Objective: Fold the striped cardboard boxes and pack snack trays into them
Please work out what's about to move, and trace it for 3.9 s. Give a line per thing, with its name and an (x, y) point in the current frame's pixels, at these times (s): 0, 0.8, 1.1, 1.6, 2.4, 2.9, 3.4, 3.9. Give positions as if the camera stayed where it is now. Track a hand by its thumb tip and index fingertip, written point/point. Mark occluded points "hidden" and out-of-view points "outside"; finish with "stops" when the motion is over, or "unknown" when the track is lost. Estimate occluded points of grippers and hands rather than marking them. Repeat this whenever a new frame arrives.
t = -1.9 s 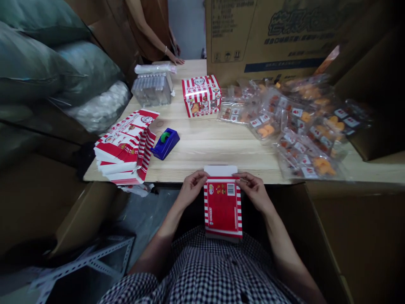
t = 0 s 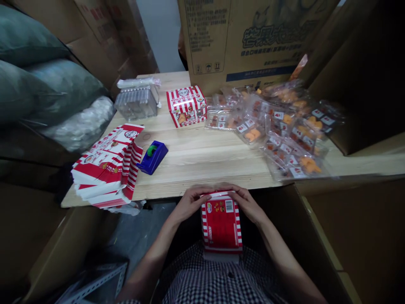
left hand: (211, 196)/(217, 190) (217, 206)/(224, 197) (215, 205)/(222, 197) (221, 201)/(223, 203) (230, 203)/(237, 204) (208, 208)/(210, 197) (207, 202)/(212, 198) (204, 205)/(212, 200)
right hand: (228, 192)/(222, 188) (232, 198)/(228, 197) (235, 199)/(228, 195) (239, 200)/(230, 195) (236, 204)/(229, 192) (236, 201)/(229, 199) (232, 203)/(226, 198) (232, 205)/(226, 201)

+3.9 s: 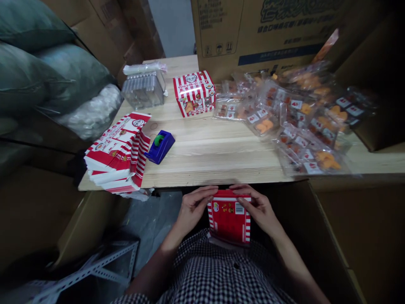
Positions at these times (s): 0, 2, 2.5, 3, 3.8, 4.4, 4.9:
red and white striped cardboard box: (229, 218) hidden (223, 221) (224, 222) (213, 205) (212, 221) (229, 239)
stack of flat striped boxes: (118, 154) (121, 144) (119, 147) (121, 144) stops
left hand: (211, 196)/(218, 192) (130, 176)/(95, 175) (163, 158)/(150, 147) (155, 143)/(156, 143) (156, 158)/(157, 158) (211, 196)/(193, 172) (219, 191)/(222, 185)

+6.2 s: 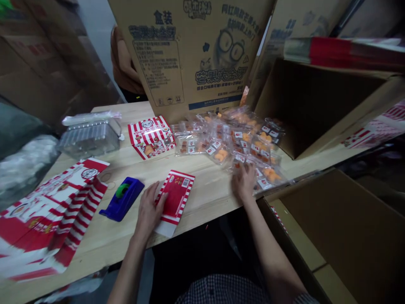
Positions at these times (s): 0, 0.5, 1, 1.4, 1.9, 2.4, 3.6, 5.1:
red and white striped cardboard box: (174, 200) (154, 215) (154, 215) (154, 215) (174, 209) (189, 221) (198, 216) (223, 195)
clear wrapped snack tray: (244, 165) (180, 211) hidden hidden outside (85, 285) (117, 258) (199, 184)
left hand: (165, 194)/(160, 183) (208, 226)/(198, 204) (135, 294)/(111, 242) outside (87, 295)/(88, 284) (111, 259)/(103, 251) (136, 238)/(144, 219) (182, 190)/(179, 184)
right hand: (239, 174)/(240, 162) (204, 224)/(195, 214) (180, 255)/(161, 253) (162, 254)/(133, 223) (185, 225)/(158, 207) (189, 241)/(176, 210) (193, 234)/(183, 204) (211, 211)/(210, 184)

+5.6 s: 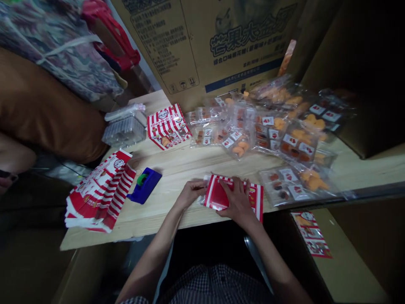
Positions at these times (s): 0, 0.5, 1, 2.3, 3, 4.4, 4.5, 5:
red and white striped cardboard box: (234, 198) (225, 181) (224, 187) (229, 182) (235, 236) (234, 245) (235, 246) (230, 249)
clear wrapped snack tray: (206, 189) (212, 187) (223, 184) (229, 183) hidden hidden hidden hidden
left hand: (211, 190)/(214, 186) (201, 186)/(194, 170) (209, 186)/(211, 175) (214, 180)/(219, 172) (225, 203)/(226, 201) (227, 212)/(223, 202) (222, 209)/(222, 199) (219, 218)/(225, 213)
right hand: (219, 210)/(221, 181) (211, 199)/(232, 170) (243, 178)/(236, 178) (248, 180)/(243, 173) (254, 210)/(253, 203) (248, 221)/(245, 222) (249, 222)/(246, 224) (247, 220)/(251, 212)

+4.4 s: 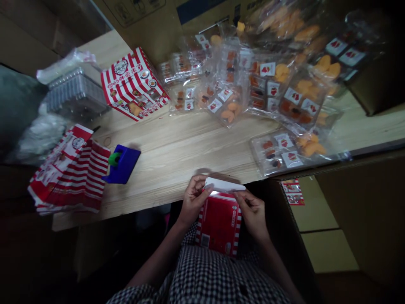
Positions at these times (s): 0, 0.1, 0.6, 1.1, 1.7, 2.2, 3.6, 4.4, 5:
red and white striped cardboard box: (220, 219) (220, 220) (215, 223) (212, 221) (202, 229) (183, 252) (178, 267) (192, 253) (189, 246)
left hand: (212, 189)/(208, 177) (207, 186)/(207, 174) (204, 195)/(210, 188) (201, 195)/(209, 191) (192, 203)/(198, 198) (176, 224)/(187, 211) (169, 240)/(177, 223) (128, 206)/(122, 189) (104, 178)/(109, 179)
right hand: (235, 194)/(231, 195) (235, 195)/(232, 196) (233, 195)/(238, 185) (232, 194)/(229, 191) (217, 204)/(212, 203) (192, 222)/(189, 211) (193, 246)/(184, 224) (200, 227)/(198, 217) (199, 229)/(196, 215)

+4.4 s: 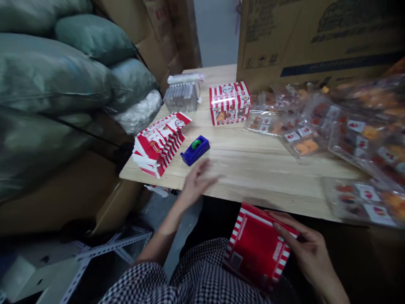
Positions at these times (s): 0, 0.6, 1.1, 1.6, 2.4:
red and white striped cardboard box: (259, 247) (261, 238) (261, 227) (268, 190) (270, 180)
left hand: (213, 179)/(210, 164) (190, 152)/(188, 155) (181, 153)/(183, 157) (183, 162)/(185, 164) (269, 176)/(249, 154)
right hand: (276, 226)/(271, 216) (279, 226)/(274, 213) (284, 218)/(283, 203) (291, 193)/(293, 180) (278, 193)/(274, 175)

